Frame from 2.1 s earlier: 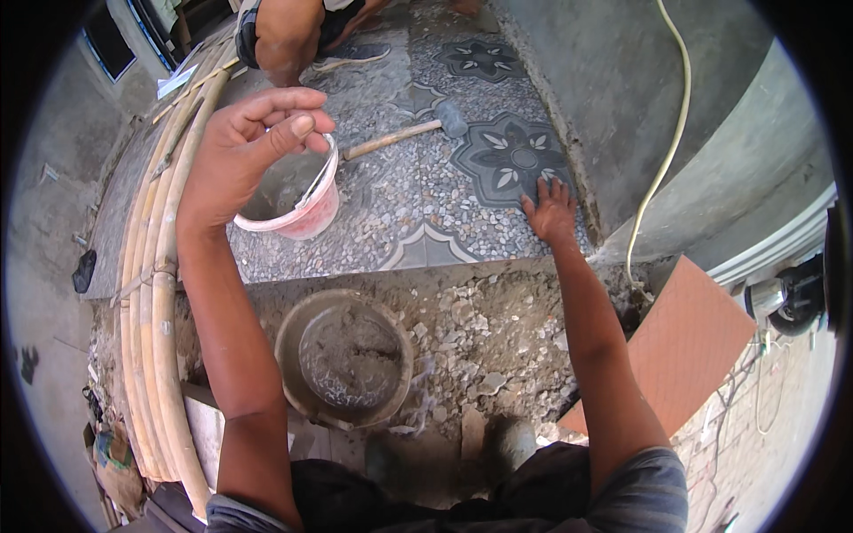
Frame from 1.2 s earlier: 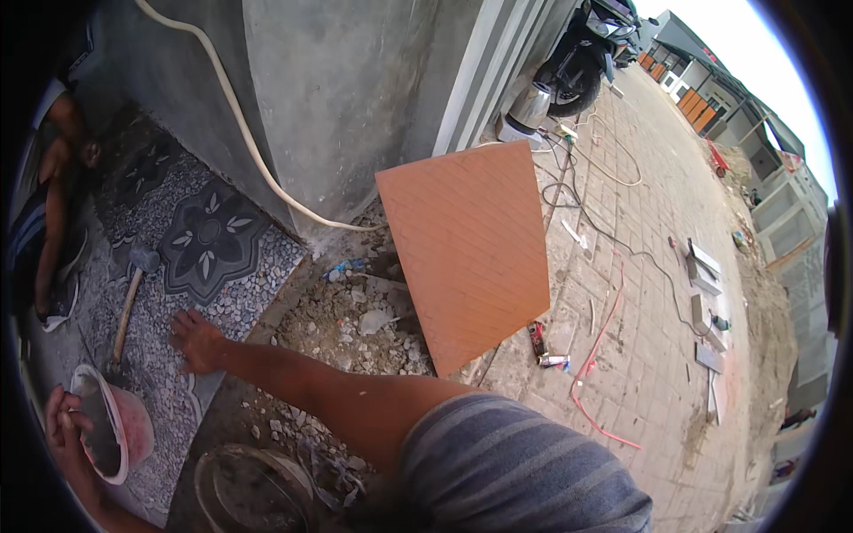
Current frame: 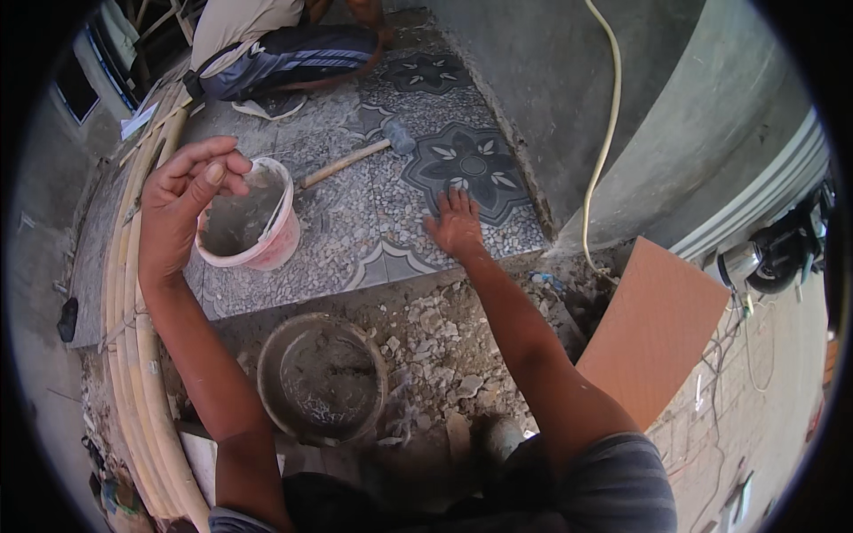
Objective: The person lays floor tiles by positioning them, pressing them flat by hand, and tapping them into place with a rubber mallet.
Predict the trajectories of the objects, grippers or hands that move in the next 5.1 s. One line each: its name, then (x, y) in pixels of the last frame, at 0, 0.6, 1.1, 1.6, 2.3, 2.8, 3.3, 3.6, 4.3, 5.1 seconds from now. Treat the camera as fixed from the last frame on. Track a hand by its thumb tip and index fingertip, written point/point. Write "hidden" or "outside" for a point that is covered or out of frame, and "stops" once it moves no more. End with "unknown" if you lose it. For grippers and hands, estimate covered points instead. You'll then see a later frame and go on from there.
rubber mallet with wooden handle: (365, 152) (365, 152) (365, 152) (365, 152) (365, 152) (365, 152) (365, 152) (365, 152) (365, 152) (341, 128)
left hand: (219, 167)/(231, 144) (230, 166)/(241, 143) (229, 166)/(243, 142) (235, 166)/(249, 141) (192, 157)/(204, 131) (153, 147)/(163, 123) (179, 148)/(190, 127) (183, 143)/(194, 124) (188, 144)/(200, 122) (372, 152)/(352, 127)

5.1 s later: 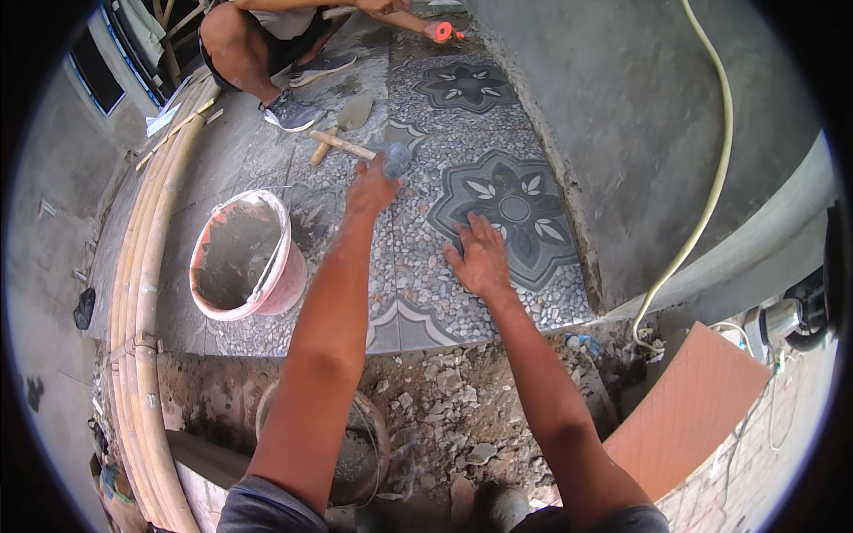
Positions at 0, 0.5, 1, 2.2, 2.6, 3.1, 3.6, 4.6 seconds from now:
rubber mallet with wooden handle: (363, 152) (363, 137) (332, 179) (432, 205) (465, 213) (457, 239) (490, 215) (488, 209)
left hand: (398, 182)/(376, 150) (388, 146)/(371, 131) (256, 138)/(279, 135) (187, 171)/(208, 152) (183, 170)/(202, 151) (194, 172)/(214, 153) (152, 180)/(169, 159) (381, 302)/(381, 263)
right hand: (447, 250)/(462, 225) (433, 249)/(450, 219) (401, 282)/(402, 235) (433, 245)/(440, 242) (480, 251)/(486, 244) (460, 287)/(469, 270) (517, 264)/(529, 240) (508, 253)/(520, 232)

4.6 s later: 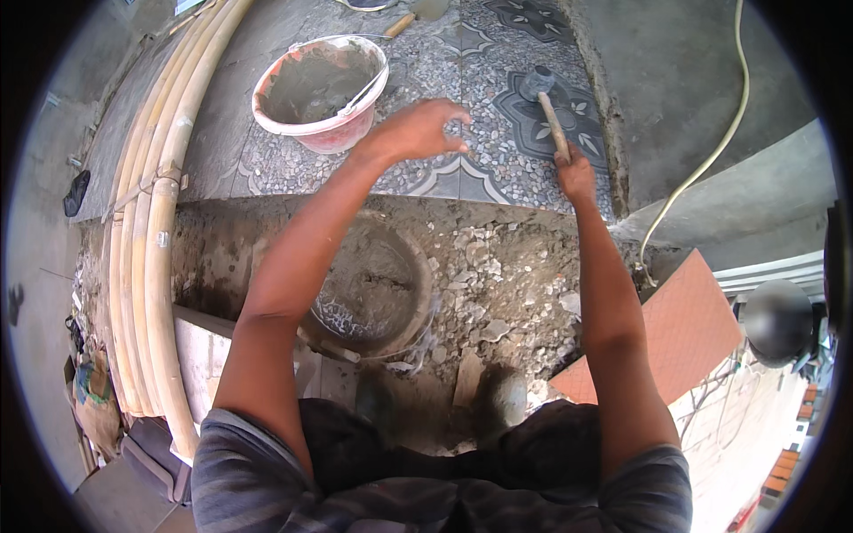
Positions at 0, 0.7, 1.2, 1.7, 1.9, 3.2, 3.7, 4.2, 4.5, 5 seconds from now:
rubber mallet with wooden handle: (549, 112) (561, 99) (542, 92) (569, 88) (537, 83) (555, 143) (542, 125) (521, 113) (564, 104) (524, 93)
left hand: (462, 148)/(466, 119) (454, 204)/(466, 168) (463, 136)/(456, 114) (474, 203)/(481, 163) (485, 205)/(489, 165) (442, 197)/(457, 160) (448, 186)/(460, 155) (463, 202)/(468, 164) (476, 206)/(473, 165) (480, 205)/(479, 165)
right hand: (556, 152)/(567, 141) (563, 137)/(575, 123) (549, 138)/(560, 124) (551, 126)/(567, 116) (527, 136)/(544, 111) (555, 198)/(566, 172) (528, 173)/(545, 153) (531, 157)/(538, 140) (566, 143)/(573, 135) (528, 137)/(541, 120)

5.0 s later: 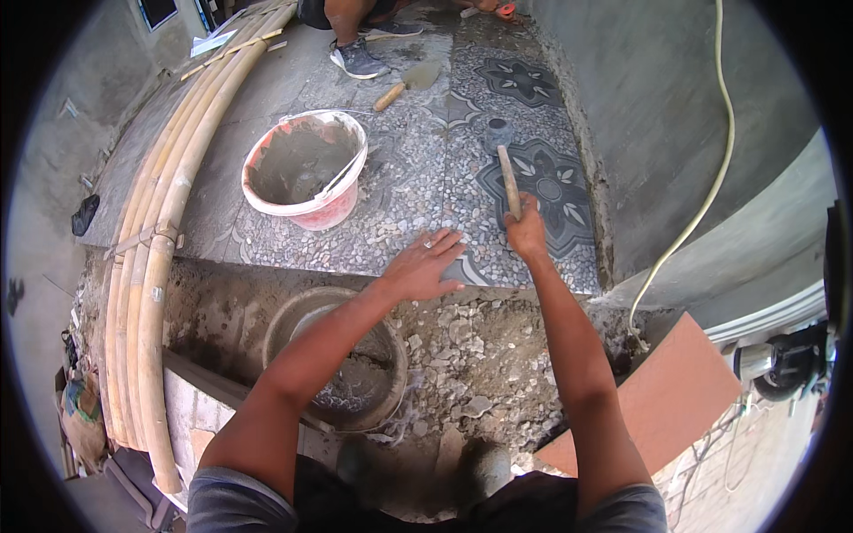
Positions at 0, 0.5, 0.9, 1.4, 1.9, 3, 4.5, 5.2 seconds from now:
rubber mallet with wooden handle: (507, 165) (531, 155) (540, 153) (510, 154) (469, 154) (486, 175) (529, 179) (487, 165)
left hand: (460, 285)/(460, 244) (453, 279)/(453, 243) (455, 282)/(454, 243) (455, 281)/(455, 241) (457, 280)/(457, 239) (433, 286)/(449, 247) (432, 284)/(440, 250) (427, 264)/(434, 239)
right hand: (511, 212)/(525, 192) (530, 195)/(542, 183) (536, 195)/(550, 181) (516, 199)/(528, 182) (481, 202)/(490, 182) (506, 219)/(519, 209) (533, 226)/(543, 216) (492, 214)/(502, 201)

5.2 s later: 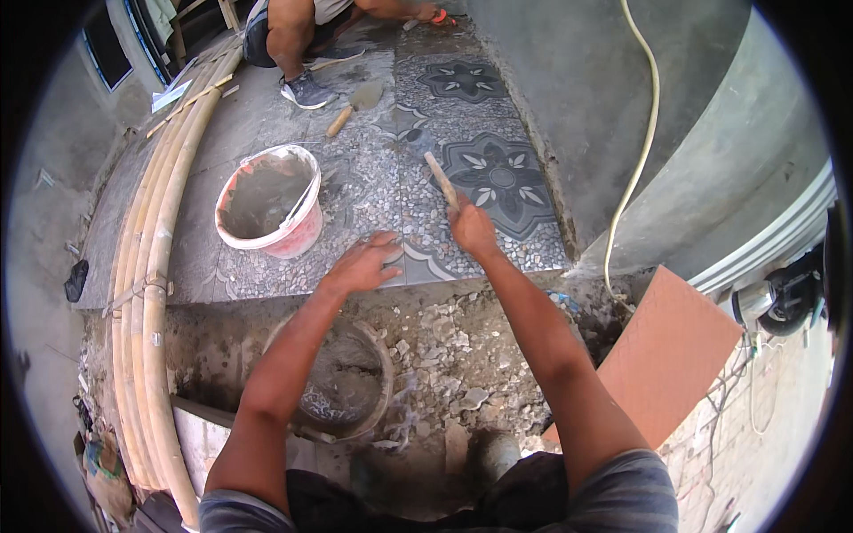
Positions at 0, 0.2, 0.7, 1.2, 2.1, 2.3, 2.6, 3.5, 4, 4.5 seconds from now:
rubber mallet with wooden handle: (436, 168) (449, 157) (491, 151) (422, 175) (428, 185) (478, 163) (475, 186) (456, 231) (454, 219) (419, 186)
left hand: (395, 273)/(398, 248) (396, 275)/(398, 251) (391, 261)/(391, 238) (383, 244)/(391, 236) (371, 233)/(367, 235) (376, 241)/(377, 242) (353, 236)/(358, 239) (358, 233)/(362, 235) (392, 253)/(385, 227) (428, 258)/(407, 225)
right hand: (448, 213)/(457, 199) (454, 194)/(465, 182) (483, 188)/(492, 181) (446, 211)/(454, 201) (452, 221)/(460, 210) (478, 202)/(485, 199) (484, 223)/(494, 216) (502, 270)/(498, 253) (507, 258)/(502, 229) (447, 223)/(452, 211)

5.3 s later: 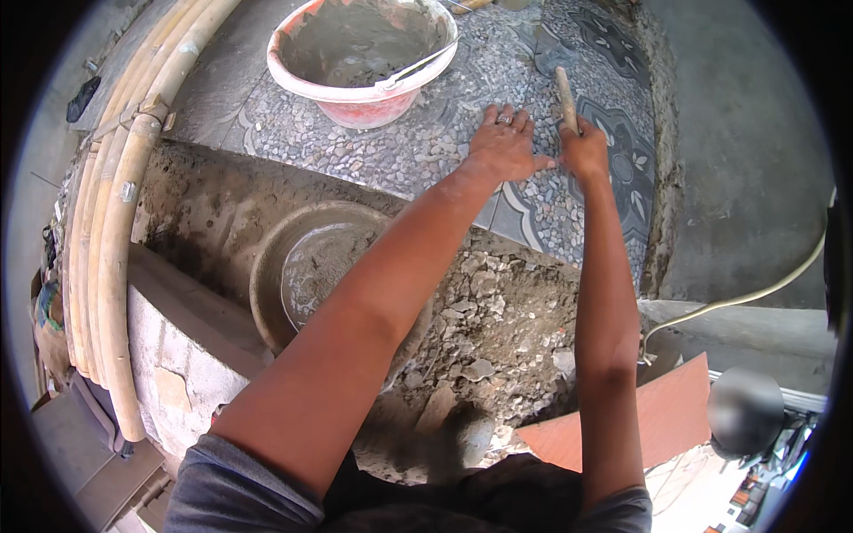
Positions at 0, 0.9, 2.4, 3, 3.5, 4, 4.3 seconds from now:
rubber mallet with wooden handle: (565, 89) (565, 147) (650, 213) (616, 138) (564, 107) (533, 97) (531, 97)
left hand: (551, 160)/(528, 118) (539, 208)/(521, 152) (553, 237)/(551, 189) (559, 204)/(550, 160) (542, 165)/(521, 120) (525, 151)/(518, 116) (524, 151)/(516, 115)
right hand: (561, 128)/(569, 123) (562, 205)/(573, 188) (632, 253)/(645, 241) (602, 177)/(616, 168) (556, 153)/(573, 137) (539, 151)/(551, 127) (536, 150)/(549, 127)

